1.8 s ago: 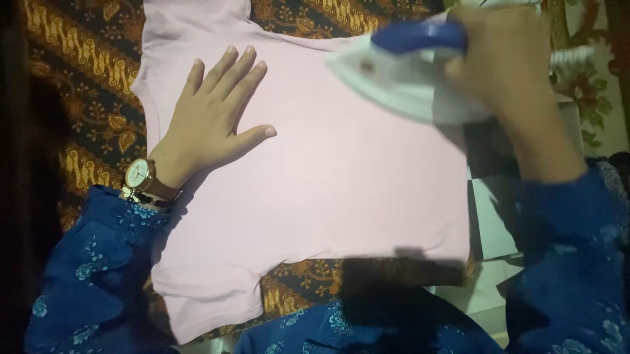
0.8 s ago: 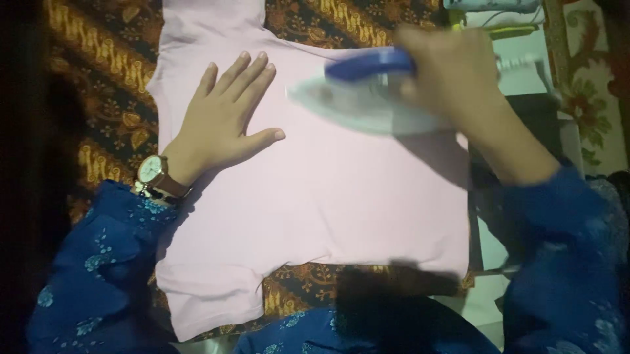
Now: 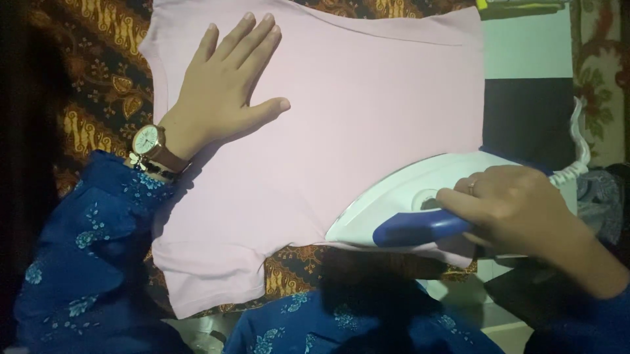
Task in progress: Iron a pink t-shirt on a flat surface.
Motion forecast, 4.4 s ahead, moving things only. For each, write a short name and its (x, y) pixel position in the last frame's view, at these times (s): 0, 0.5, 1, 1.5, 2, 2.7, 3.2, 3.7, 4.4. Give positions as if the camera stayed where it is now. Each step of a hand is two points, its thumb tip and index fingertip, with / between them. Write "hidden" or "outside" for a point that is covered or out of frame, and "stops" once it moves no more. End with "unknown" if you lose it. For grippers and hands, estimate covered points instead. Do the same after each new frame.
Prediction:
white iron with blue handle: (433, 205) (313, 135) (412, 202) (292, 178) (452, 206) (459, 98) (385, 47) (445, 72) (331, 48)
left hand: (284, 105)/(273, 29) (265, 85)/(268, 35) (267, 87)/(267, 36) (266, 88)/(266, 35) (283, 96)/(281, 38) (292, 110)/(286, 40) (294, 112)/(275, 34) (293, 117)/(296, 73) (314, 158)/(322, 146)
right hand: (443, 219)/(441, 196) (328, 126)/(323, 105) (418, 215)/(420, 200) (306, 185)/(308, 169) (480, 225)/(476, 199) (493, 87)/(492, 63) (409, 33)/(410, 1) (475, 57)/(476, 27) (352, 27)/(346, 0)

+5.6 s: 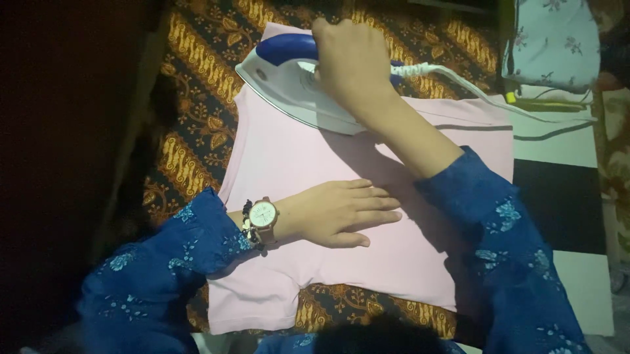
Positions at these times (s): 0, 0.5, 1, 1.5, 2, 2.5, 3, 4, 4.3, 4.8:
white iron with blue handle: (310, 87) (329, 110) (335, 122) (322, 220) (310, 238) (377, 217) (459, 217) (424, 229) (418, 224) (461, 199)
left hand: (366, 241)/(398, 212) (365, 240)/(393, 222) (363, 245)/(384, 232) (269, 114)/(276, 90) (269, 108)/(276, 80) (274, 97)/(258, 101) (311, 142)/(310, 105) (311, 156)/(313, 117) (311, 156)/(317, 114) (318, 159)/(323, 118)
right hand: (328, 65)/(327, 47) (344, 94)/(343, 72) (345, 110)/(349, 89) (336, 224)/(326, 196) (307, 252)/(314, 224) (395, 215)/(403, 205) (492, 226)/(492, 208) (422, 252)/(447, 231) (423, 226)/(432, 214) (483, 195)/(502, 183)

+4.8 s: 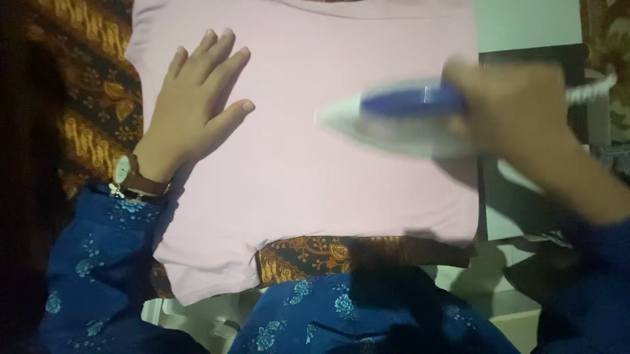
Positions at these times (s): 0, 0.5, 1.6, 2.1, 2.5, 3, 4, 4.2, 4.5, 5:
white iron with blue handle: (418, 118) (443, 107) (357, 88) (358, 114) (387, 157) (365, 164) outside outside outside outside
left hand: (249, 105)/(242, 51) (247, 104)/(241, 49) (247, 112)/(225, 49) (247, 113)/(224, 49) (247, 110)/(225, 46) (239, 102)/(226, 42) (246, 97)/(235, 37) (246, 96)/(234, 36) (244, 97)/(233, 38) (179, 46)/(138, 5)
right hand: (441, 108)/(459, 90) (467, 113)/(460, 91) (378, 60)/(385, 42) (391, 98)/(387, 79) (417, 132)/(420, 126) (381, 154)/(382, 141) (591, 115)/(591, 107) (582, 132)/(580, 136) (571, 182)/(587, 177) (400, 35)/(394, 4)

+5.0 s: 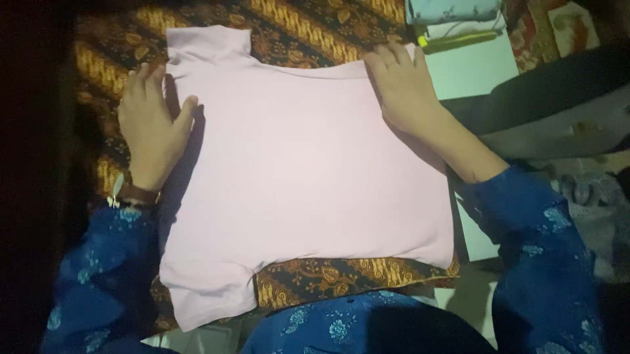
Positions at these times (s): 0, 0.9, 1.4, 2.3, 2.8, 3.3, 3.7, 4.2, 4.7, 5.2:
pink Mickey Mouse t-shirt: (300, 165) (291, 243) (227, 17) (292, 145) (287, 162) stops
left hand: (196, 101)/(165, 72) (87, 184)/(114, 160) unknown
right hand: (379, 82)/(371, 59) (483, 207)/(477, 178) (521, 74)/(514, 45) (456, 211)/(442, 196) (349, 157)/(345, 119) (343, 106)/(366, 66) (346, 103)/(379, 62) (336, 113)/(360, 68) (337, 122)/(336, 82) (338, 124)/(338, 83)

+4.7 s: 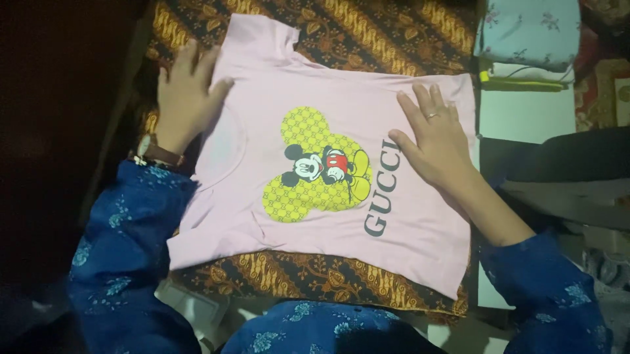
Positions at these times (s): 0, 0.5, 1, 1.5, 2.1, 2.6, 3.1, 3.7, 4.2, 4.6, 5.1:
white iron with blue handle: (576, 177) (576, 177) (576, 177) (576, 177) (576, 177) (576, 177) (576, 177) (494, 204) (282, 188) (246, 207) (219, 205)
left hand: (235, 89)/(220, 52) (218, 62)/(204, 47) (237, 110)/(221, 83) (283, 280)/(285, 256) (319, 247)/(336, 214) (346, 292)/(374, 254) (362, 327)/(409, 303) (245, 156)/(252, 142) (239, 140)/(236, 135) (240, 167)/(225, 144) (237, 162)/(225, 144)
right hand: (392, 135)/(400, 95) (391, 137)/(402, 96) (400, 138)/(412, 97) (427, 213)/(434, 203) (437, 260)/(436, 229) (428, 292)/(420, 262) unknown

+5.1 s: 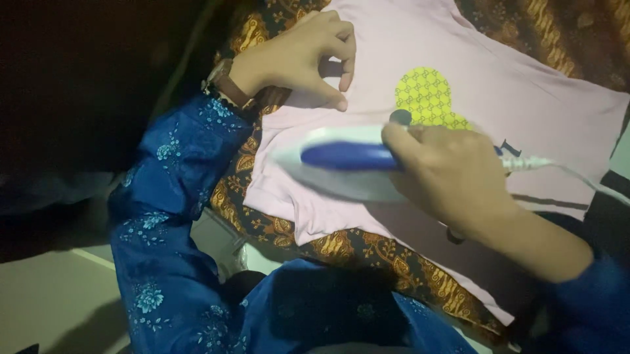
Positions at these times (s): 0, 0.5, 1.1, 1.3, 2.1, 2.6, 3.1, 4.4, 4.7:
white iron with blue handle: (379, 162) (362, 151) (407, 184) (411, 181) (382, 175) (507, 177) (474, 99) (524, 144) (530, 80)
left hand: (340, 112)/(334, 87) (344, 104)/(336, 85) (286, 146)/(258, 141) (271, 143)/(255, 141) (266, 132)/(248, 117) (348, 86)/(338, 58) (341, 3)/outside (384, 46)/(391, 13) (389, 77)/(404, 27)
right hand: (397, 167)/(399, 146) (387, 147)/(391, 133) (431, 186)/(442, 166) (426, 181)/(438, 162) (390, 163)/(391, 148) (488, 154)/(505, 148) (474, 84)/(481, 55) (508, 140)/(520, 117) (525, 70)/(546, 49)

